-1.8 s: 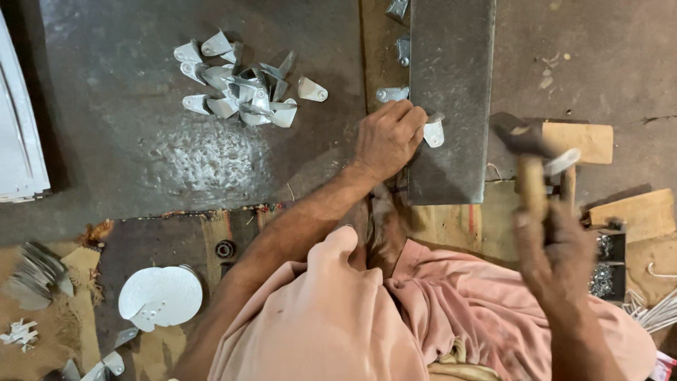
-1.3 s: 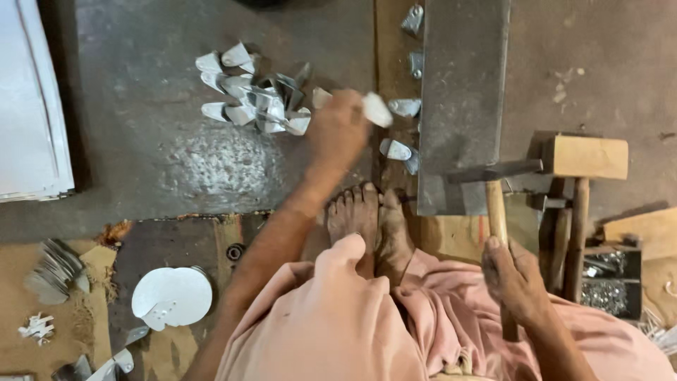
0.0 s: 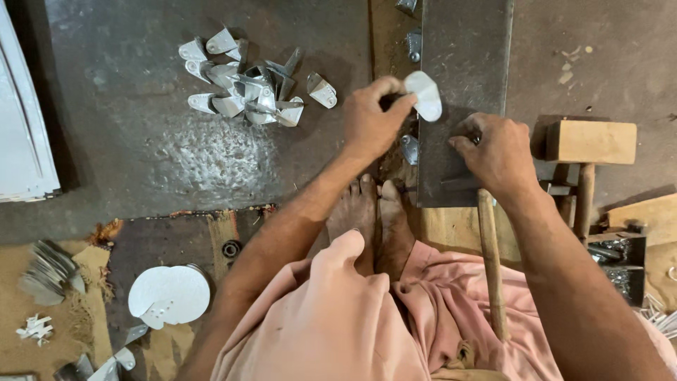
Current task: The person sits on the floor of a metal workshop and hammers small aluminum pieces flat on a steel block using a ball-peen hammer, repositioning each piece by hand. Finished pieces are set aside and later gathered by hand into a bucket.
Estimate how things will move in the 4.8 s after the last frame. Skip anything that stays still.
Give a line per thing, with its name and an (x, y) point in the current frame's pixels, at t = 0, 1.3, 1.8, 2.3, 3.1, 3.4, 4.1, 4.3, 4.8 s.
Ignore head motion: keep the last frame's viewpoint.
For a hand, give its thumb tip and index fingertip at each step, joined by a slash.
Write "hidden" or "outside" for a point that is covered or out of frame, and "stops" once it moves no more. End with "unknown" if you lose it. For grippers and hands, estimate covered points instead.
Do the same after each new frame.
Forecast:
steel hammer with wooden handle: (489, 235) (489, 177) (632, 276) (487, 246) (487, 246) (487, 246) (519, 188) (506, 184) (663, 252)
small folded aluminum piece: (423, 95) (451, 129) (451, 130) (443, 117) (431, 95) (452, 116) (453, 129) stops
left hand: (412, 98)/(401, 93) (439, 126)/(435, 120) (440, 124)/(435, 120) (458, 118)/(475, 109) (418, 95)/(409, 87) (440, 109)/(435, 102) (442, 125)/(438, 120) (440, 121)/(438, 119) (439, 125)/(433, 123)
right hand: (453, 140)/(460, 128) (500, 226)/(513, 222) (582, 241)/(560, 235) (519, 255)/(513, 245) (450, 138)/(462, 132) (517, 157)/(523, 164) (521, 229)/(530, 219) (511, 219)/(520, 211) (582, 235)/(575, 235)

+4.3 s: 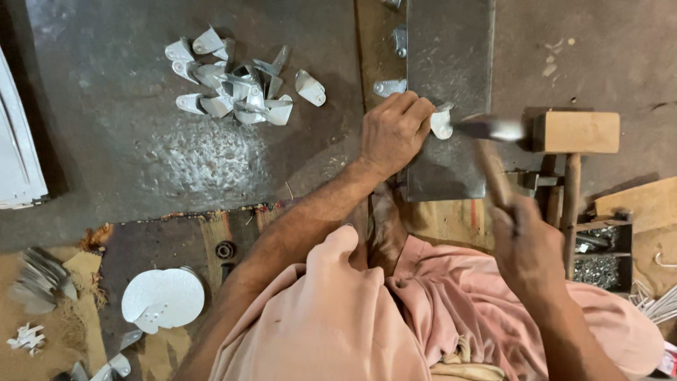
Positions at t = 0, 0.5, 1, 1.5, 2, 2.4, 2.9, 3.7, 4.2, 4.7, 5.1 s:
steel hammer with wooden handle: (494, 175) (644, 234) (481, 221) (481, 229) (481, 229) (481, 229) (481, 229) (477, 169) (643, 265) (480, 241) (480, 241)
small folded aluminum piece: (441, 122) (438, 124) (372, 104) (310, 85) stops
small folded aluminum piece: (389, 88) (389, 88) (389, 88) (378, 90) (366, 92) (365, 102) (432, 107) (435, 117) (435, 121) (430, 124) (426, 126)
left hand: (427, 115)/(426, 113) (427, 118)/(420, 117) (321, 81)/(306, 56) (381, 89)/(389, 78) (366, 98)/(369, 96) (359, 93)/(356, 88) (426, 103)/(418, 93) (421, 110)/(420, 110) (423, 111)/(416, 117) (441, 114)/(445, 113) (418, 118)/(414, 108)
right hand: (500, 209)/(509, 201) (569, 221)/(562, 222) (499, 240)/(489, 242) (516, 237)/(512, 237) (496, 192)/(492, 186) (439, 129)/(446, 123) (476, 223)/(506, 210) (493, 210)/(506, 200) (590, 253)/(570, 231) (509, 246)/(496, 249) (521, 202)/(516, 192)

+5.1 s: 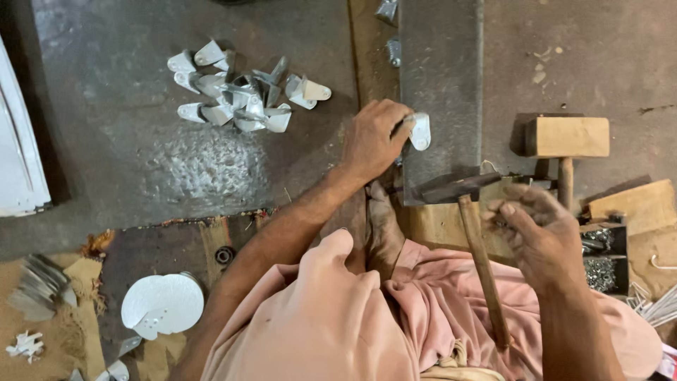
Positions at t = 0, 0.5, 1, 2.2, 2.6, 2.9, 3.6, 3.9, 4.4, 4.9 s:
steel hammer with wooden handle: (476, 246) (476, 246) (478, 224) (483, 192) (474, 234) (474, 234) (474, 234) (474, 234) (474, 234) (500, 183)
small folded aluminum piece: (420, 131) (426, 105) (431, 125) (431, 130) (325, 96) stops
small folded aluminum piece: hidden hidden hidden hidden hidden hidden (416, 113) (413, 110) (434, 118) (436, 124)
left hand: (412, 123)/(408, 114) (417, 102)/(408, 93) (425, 118)/(415, 115) (416, 123)/(411, 123) (368, 134)/(370, 116) (380, 147)/(386, 132) (414, 103)/(413, 89) (411, 101)/(407, 95) (427, 114)/(418, 109) (425, 121)/(421, 117)
right hand: (514, 203)/(509, 194) (441, 140)/(448, 133) (474, 257)/(497, 257) (479, 219)/(487, 222) (524, 224)/(509, 233) (496, 271)/(484, 271) (473, 172)/(478, 165) (441, 138)/(445, 127) (468, 245)/(494, 233) (506, 226)/(512, 218)

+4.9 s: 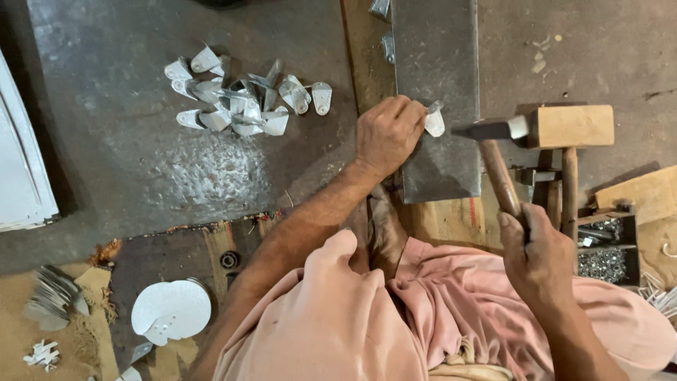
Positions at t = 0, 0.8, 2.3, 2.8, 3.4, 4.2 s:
steel hammer with wooden handle: (500, 178) (631, 278) (477, 239) (477, 239) (517, 179) (512, 183)
small folded aluminum piece: (434, 121) (435, 123) (422, 105) (435, 115) (435, 122) (433, 124)
left hand: (422, 118)/(417, 115) (421, 117)/(414, 122) (407, 102)/(401, 96) (422, 111)/(417, 104) (420, 114)/(415, 116) (419, 115)/(413, 118)
right hand: (509, 221)/(515, 212) (553, 234)/(544, 212) (438, 130)/(443, 121) (484, 223)/(505, 214) (509, 208)/(524, 197) (520, 209)/(505, 216)

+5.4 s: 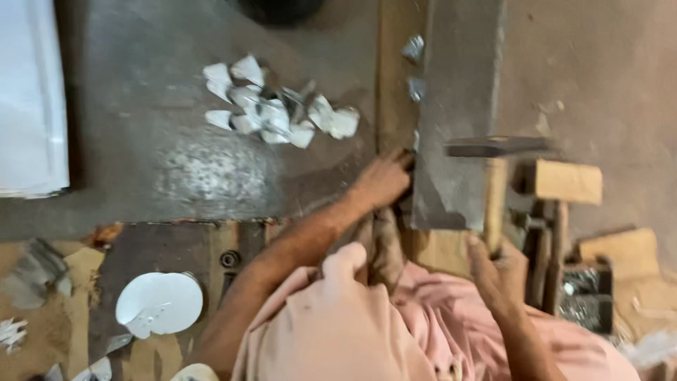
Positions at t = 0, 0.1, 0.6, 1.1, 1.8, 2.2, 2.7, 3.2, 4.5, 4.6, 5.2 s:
steel hammer with wooden handle: (494, 201) (470, 220) (446, 233) stops
small folded aluminum piece: hidden hidden (392, 166) (383, 158) (389, 156) (383, 163) (384, 172) (392, 171) (402, 167) (402, 167) (385, 136)
left hand: (402, 183)/(405, 176) (403, 181)/(415, 167) (386, 159)/(390, 151) (392, 171)/(389, 149) (383, 163)/(381, 157) (378, 170)/(374, 166) (386, 180)/(391, 160) (391, 156)/(398, 160) (367, 139)/(362, 127) (390, 163)/(388, 143) (381, 144)/(376, 132)
right hand: (468, 236)/(470, 250) (466, 256)/(469, 270) (455, 257)/(457, 244) (442, 254)/(450, 247) (440, 231)/(438, 235) (430, 247)/(430, 252) (437, 260)/(436, 247) (425, 267)/(424, 251) (504, 234)/(503, 235) (510, 207)/(510, 211) (480, 170)/(491, 181)

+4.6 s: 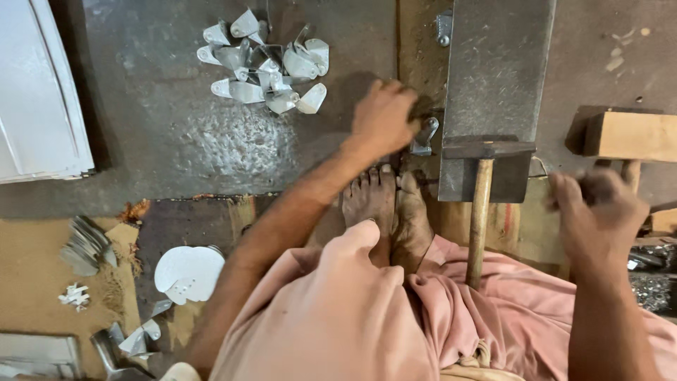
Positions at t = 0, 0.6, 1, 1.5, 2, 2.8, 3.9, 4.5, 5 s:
steel hammer with wooden handle: (480, 203) (480, 203) (503, 201) (544, 183) (540, 180) (529, 177) (515, 221) (515, 221) (563, 175)
small folded aluminum piece: (427, 131) (405, 95) (471, 98) (474, 108) (474, 111) (471, 113) (443, 79) (478, 95) (476, 106)
left hand: (412, 126)/(411, 102) (401, 105)/(395, 91) (461, 93)/(458, 79) (464, 100)/(456, 98) (458, 104)/(457, 101) (458, 100)/(462, 93) (432, 82)/(423, 73) (465, 91)/(461, 86) (467, 101)/(459, 96)
right hand: (560, 175)/(560, 179) (523, 131)/(537, 143) (501, 244)/(518, 243) (541, 232)/(551, 232) (534, 219)/(545, 213) (522, 220)/(537, 228) (484, 111)/(494, 103) (507, 229)/(543, 213) (561, 224)/(567, 222)

